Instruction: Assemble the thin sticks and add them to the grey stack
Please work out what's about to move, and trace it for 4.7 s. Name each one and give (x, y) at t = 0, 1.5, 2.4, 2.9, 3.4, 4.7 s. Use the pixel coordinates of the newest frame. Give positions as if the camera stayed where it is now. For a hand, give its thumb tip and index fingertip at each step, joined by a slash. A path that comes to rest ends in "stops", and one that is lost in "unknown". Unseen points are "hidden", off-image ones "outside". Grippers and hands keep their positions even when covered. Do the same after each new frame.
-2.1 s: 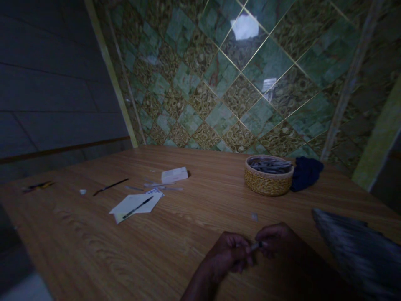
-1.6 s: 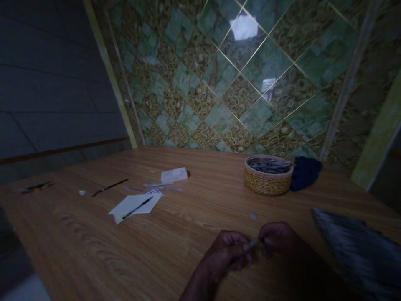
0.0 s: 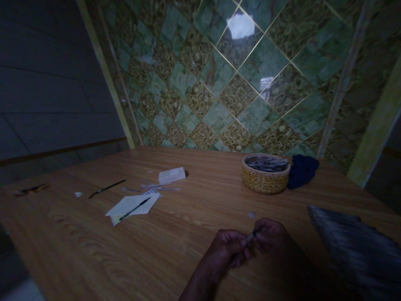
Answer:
left hand: (248, 238)/(251, 249) (251, 247)/(249, 259) (249, 243)/(246, 252) (250, 242)/(246, 251) (249, 243)/(243, 251) (238, 242)/(244, 248)
right hand: (257, 236)/(255, 232) (256, 244)/(256, 248) (249, 237)/(255, 245) (248, 234)/(255, 245) (248, 228)/(255, 242) (252, 228)/(257, 243)

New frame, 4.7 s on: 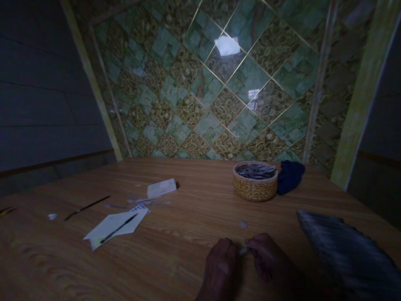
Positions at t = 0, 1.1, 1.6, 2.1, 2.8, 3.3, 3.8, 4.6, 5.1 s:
thin grey pen-like stick: (242, 252) (241, 251) (239, 247) (241, 248) (245, 243) (259, 251) (269, 264) (276, 253) (270, 260)
small pale cap: (244, 224) (244, 224) (244, 224) (244, 224) (244, 224) (244, 224) (247, 223) (257, 258) (257, 276)
left hand: (231, 257)/(237, 263) (225, 261)/(231, 261) (233, 255)/(234, 262) (246, 254)/(239, 268) (240, 256)/(239, 261) (249, 260)/(249, 275) (249, 226)/(246, 235) (258, 255)/(250, 266) (261, 273)/(253, 280)
right hand: (245, 240)/(251, 257) (247, 237)/(254, 255) (249, 224)/(249, 249) (243, 237)/(246, 244) (249, 231)/(251, 236) (261, 243)/(262, 247) (269, 251)/(268, 260) (277, 245)/(277, 251) (275, 248)/(274, 255)

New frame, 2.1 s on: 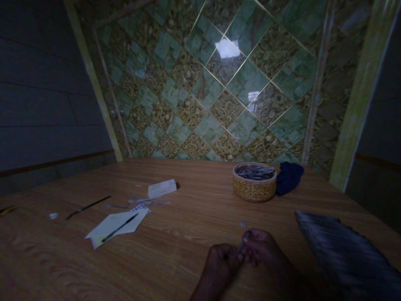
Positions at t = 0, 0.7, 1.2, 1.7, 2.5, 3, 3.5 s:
thin grey pen-like stick: (241, 247) (244, 242) (257, 250) (268, 263) (274, 251) (268, 258) (268, 259)
small pale cap: (242, 224) (242, 224) (242, 224) (245, 223) (254, 256) (254, 272) (255, 277)
left hand: (244, 252)/(239, 266) (239, 254)/(238, 260) (248, 258)/(248, 273) (248, 226)/(245, 234) (257, 253)/(248, 264) (259, 270)/(251, 278) (260, 274)/(254, 282)
right hand: (242, 236)/(245, 243) (248, 230)/(250, 235) (259, 241)/(260, 246) (267, 250)/(267, 258) (275, 243)/(275, 250) (273, 246)/(273, 254) (269, 248)/(271, 256)

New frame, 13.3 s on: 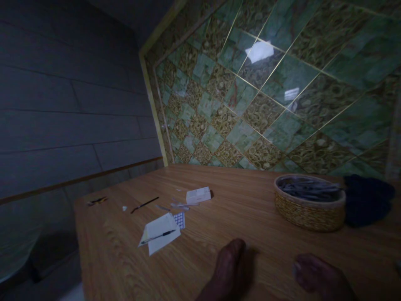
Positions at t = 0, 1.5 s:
left hand: (245, 252)/(244, 257) outside

